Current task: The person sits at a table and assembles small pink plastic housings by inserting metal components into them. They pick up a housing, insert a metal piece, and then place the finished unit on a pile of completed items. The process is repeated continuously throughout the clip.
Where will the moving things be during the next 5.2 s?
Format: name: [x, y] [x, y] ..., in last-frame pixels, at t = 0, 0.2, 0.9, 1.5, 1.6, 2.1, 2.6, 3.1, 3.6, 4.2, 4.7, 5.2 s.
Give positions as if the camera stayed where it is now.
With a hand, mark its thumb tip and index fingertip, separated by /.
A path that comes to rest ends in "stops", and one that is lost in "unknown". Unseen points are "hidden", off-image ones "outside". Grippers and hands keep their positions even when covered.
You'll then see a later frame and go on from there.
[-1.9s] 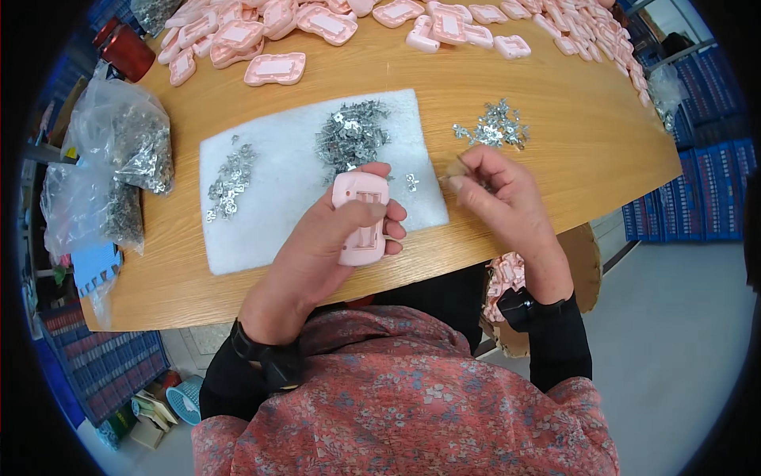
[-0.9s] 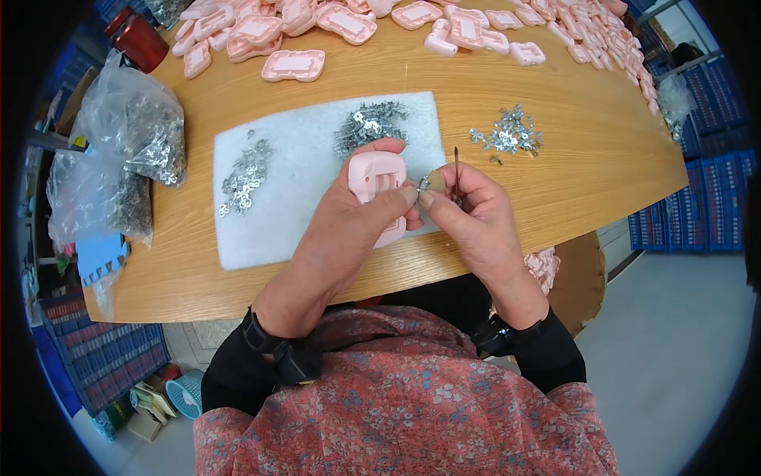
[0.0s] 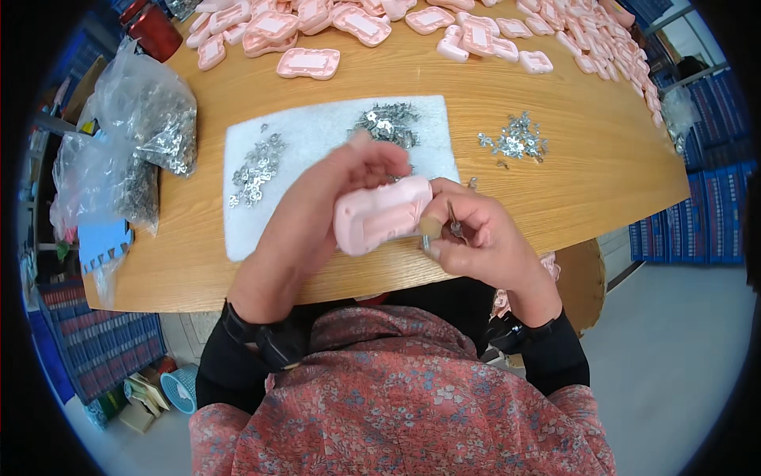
pink plastic housing: [382, 214] [386, 231] [387, 235] [393, 238] [391, 240] [391, 238] [401, 241] [340, 209] [339, 211] [397, 213] [375, 196] [383, 230]
thin metal hand tool: [454, 221] [461, 227] [447, 209] [448, 202] [452, 197] [428, 196] [445, 195] [443, 212] [427, 236] [479, 193] [434, 204] [458, 205]
small metal battery contact: [424, 242] [422, 242] [414, 220] [410, 217] [411, 214] [403, 215] [408, 222] hidden hidden hidden hidden hidden
left hand: [360, 139]/[405, 156] [393, 185]/[417, 181] [384, 197]/[409, 183] [385, 200]/[415, 188] [382, 198]/[414, 187] [381, 196]/[415, 184] [394, 223]/[410, 194] [345, 183]/[381, 174] [349, 190]/[383, 175] [382, 192]/[382, 152] [352, 185]/[354, 152] [349, 197]/[366, 172]
right hand: [431, 245]/[425, 235] [433, 249]/[425, 229] [427, 227]/[426, 204] [419, 222]/[431, 215] [422, 215]/[430, 206] [410, 216]/[407, 210] [420, 217]/[425, 218] [413, 220]/[407, 193] [395, 229]/[383, 202] [432, 210]/[431, 183] [391, 232]/[399, 193] [423, 235]/[415, 204]

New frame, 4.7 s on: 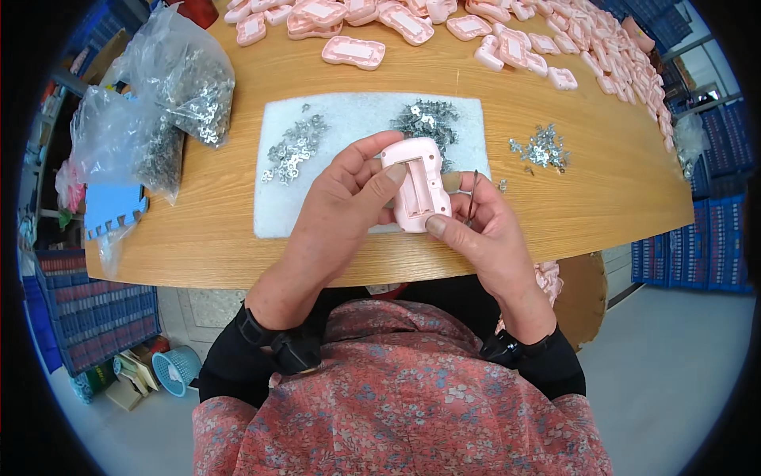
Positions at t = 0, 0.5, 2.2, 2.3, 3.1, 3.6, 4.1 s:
pink plastic housing: [417, 184] [424, 217] [366, 195] [366, 196] [369, 193] [409, 188] [403, 175]
thin metal hand tool: [472, 198] [494, 201] [471, 173] [465, 167] [474, 171] [491, 186] [481, 166]
small metal spring contact: hidden hidden hidden hidden [456, 172] [445, 184] [442, 173]
left hand: [398, 170]/[398, 140] [401, 179]/[412, 160] [391, 180]/[397, 157] [392, 179]/[398, 158] [367, 147]/[401, 152] [438, 179]/[441, 155] [436, 166]/[427, 138]
right hand: [431, 220]/[438, 184] [459, 226]/[453, 196] [467, 184]/[472, 174] [463, 180]/[469, 175] [461, 179]/[469, 172] [454, 191]/[472, 189] [450, 183]/[457, 180]

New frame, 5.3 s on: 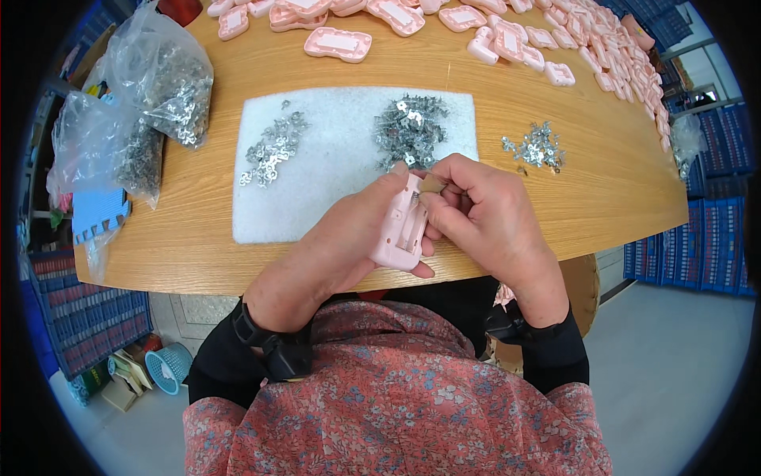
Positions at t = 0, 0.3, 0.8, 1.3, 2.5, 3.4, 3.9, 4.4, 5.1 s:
pink plastic housing: [402, 221] [405, 224] [418, 232] [374, 210] [217, 206] [223, 215] [262, 218] [286, 216] [293, 213]
thin metal hand tool: [459, 195] [475, 199] [467, 182] [476, 183] [314, 168] [305, 175] [303, 157] [329, 187] [330, 160]
small metal spring contact: [417, 198] [416, 199] [423, 211] hidden hidden hidden [258, 196] [286, 192] [294, 189]
left hand: [398, 164]/[435, 199] [399, 164]/[437, 188] [409, 204]/[421, 178] [377, 174]/[420, 179] [182, 187]/[224, 162] [212, 201]/[235, 169] [223, 188]/[277, 165] [255, 183]/[306, 171] [266, 181]/[313, 171]
right hand: [430, 202]/[435, 190] [433, 195]/[437, 182] [438, 203]/[435, 190] [437, 199]/[436, 172] [313, 181]/[315, 166] [303, 185]/[306, 178] [286, 183]/[291, 172] [297, 189]/[303, 177] [308, 184]/[318, 179]

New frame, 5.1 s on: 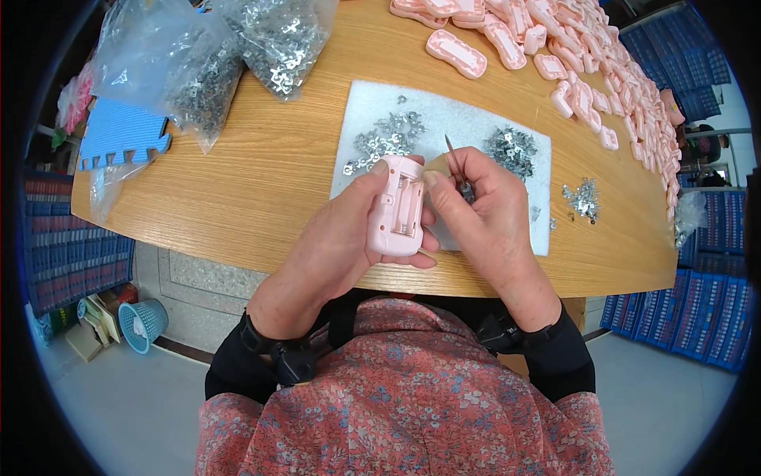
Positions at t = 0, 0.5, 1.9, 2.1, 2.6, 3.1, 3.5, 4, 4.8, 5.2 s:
pink plastic housing: [397, 206] [398, 205] [399, 234] [406, 233] [497, 276] [556, 327] hidden hidden hidden hidden
pink plastic housing: [457, 54] [457, 54] [457, 54] [457, 54] [457, 54] [457, 54] [462, 56] [483, 160] [524, 209] [580, 184]
thin metal hand tool: [458, 168] [483, 209] [493, 191] [498, 196] [564, 304] [578, 336] [599, 291] [565, 184] [587, 205] [593, 218]
left hand: [380, 165]/[425, 170] [376, 164]/[419, 164] [405, 192]/[454, 209] [409, 189]/[460, 206] [526, 251]/[544, 256] [464, 77]/[471, 53] [455, 64]/[466, 54] [516, 172]/[511, 145] [555, 220]/[544, 192] [578, 205]/[582, 177]
right hand: [430, 183]/[436, 180] [444, 197]/[448, 168] [452, 216]/[445, 202] [466, 218]/[453, 198] [535, 267]/[518, 253] [572, 330]/[570, 335] [595, 287]/[596, 283] [568, 198]/[569, 194] [577, 209]/[582, 206] [580, 214]/[582, 214]

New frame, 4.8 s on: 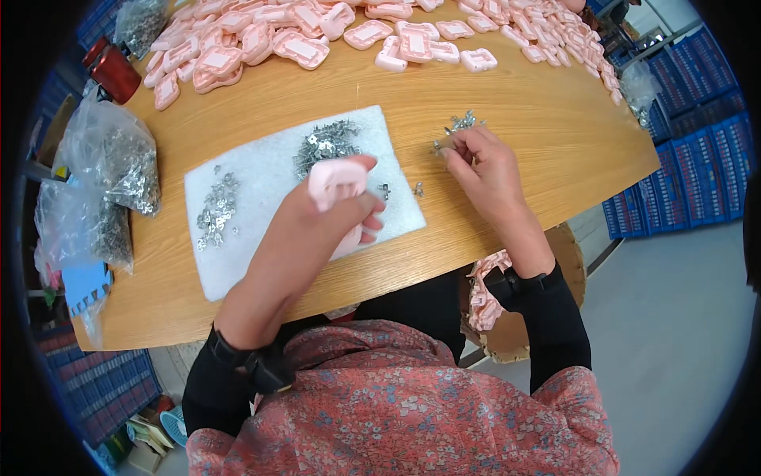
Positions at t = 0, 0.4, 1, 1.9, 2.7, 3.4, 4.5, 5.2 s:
pink plastic housing: [338, 202] [420, 131] [428, 132] [386, 165] [322, 175] [326, 247] [338, 260] [353, 259]
thin metal hand tool: [459, 145] [470, 155] [479, 148] [464, 162] [393, 196] [407, 207] [392, 231] [388, 206]
small metal battery contact: [436, 148] [436, 150] [453, 158] [428, 167] [371, 227] [376, 224] [341, 239] [354, 241]
left hand: [371, 196]/[369, 168] [430, 154]/[425, 122] [423, 146]/[429, 121] [421, 166]/[412, 130] [268, 145]/[334, 117] [310, 210]/[349, 195] [319, 217]/[356, 208] [339, 242]/[350, 210]
right hand: [449, 155]/[455, 150] [448, 160]/[456, 158] [459, 155]/[462, 163] [433, 180]/[436, 180] [373, 232]/[370, 230] [384, 234]/[389, 230] [356, 229]/[363, 215] [364, 230]/[364, 224]

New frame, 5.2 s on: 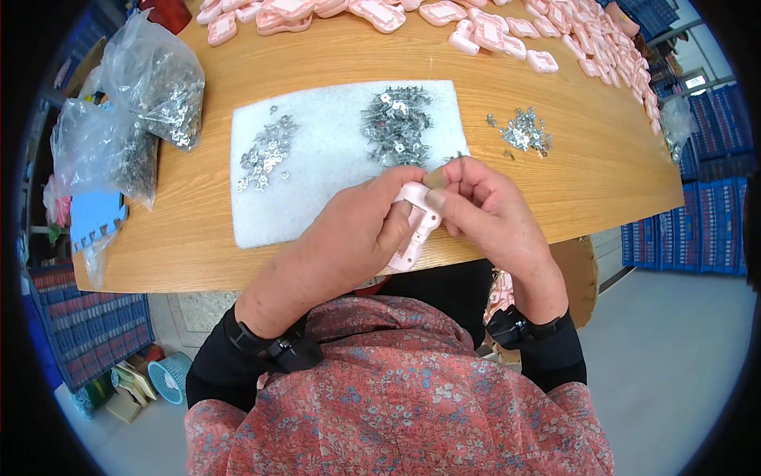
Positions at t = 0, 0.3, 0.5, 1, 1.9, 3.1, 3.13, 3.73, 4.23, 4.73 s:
pink plastic housing: [414, 225] [374, 202] [364, 198] [383, 180] [199, 211] [275, 197] [277, 206] [313, 209] [331, 205] [338, 212]
thin metal hand tool: [461, 177] [463, 189] [442, 204] [434, 226] [295, 172] [353, 166] [356, 172] [390, 161] [369, 185] [406, 166]
small flat metal contact: hidden hidden hidden hidden hidden [325, 218] [329, 222] [346, 184] [341, 184] [356, 191]
left hand: [401, 206]/[415, 175] [373, 173]/[409, 176] [367, 167]/[407, 167] [369, 158]/[383, 142] [172, 190]/[191, 147] [198, 152]/[260, 116] [206, 150]/[268, 120] [287, 168]/[336, 152] [304, 166]/[343, 152] [321, 187]/[336, 158]
right hand: [434, 196]/[431, 191] [433, 195]/[424, 182] [413, 202]/[403, 180] [383, 237]/[393, 192] [297, 175]/[296, 169] [329, 208]/[325, 210] [332, 214]/[330, 214] [356, 185]/[364, 180] [358, 190]/[363, 177] [364, 182]/[365, 175]

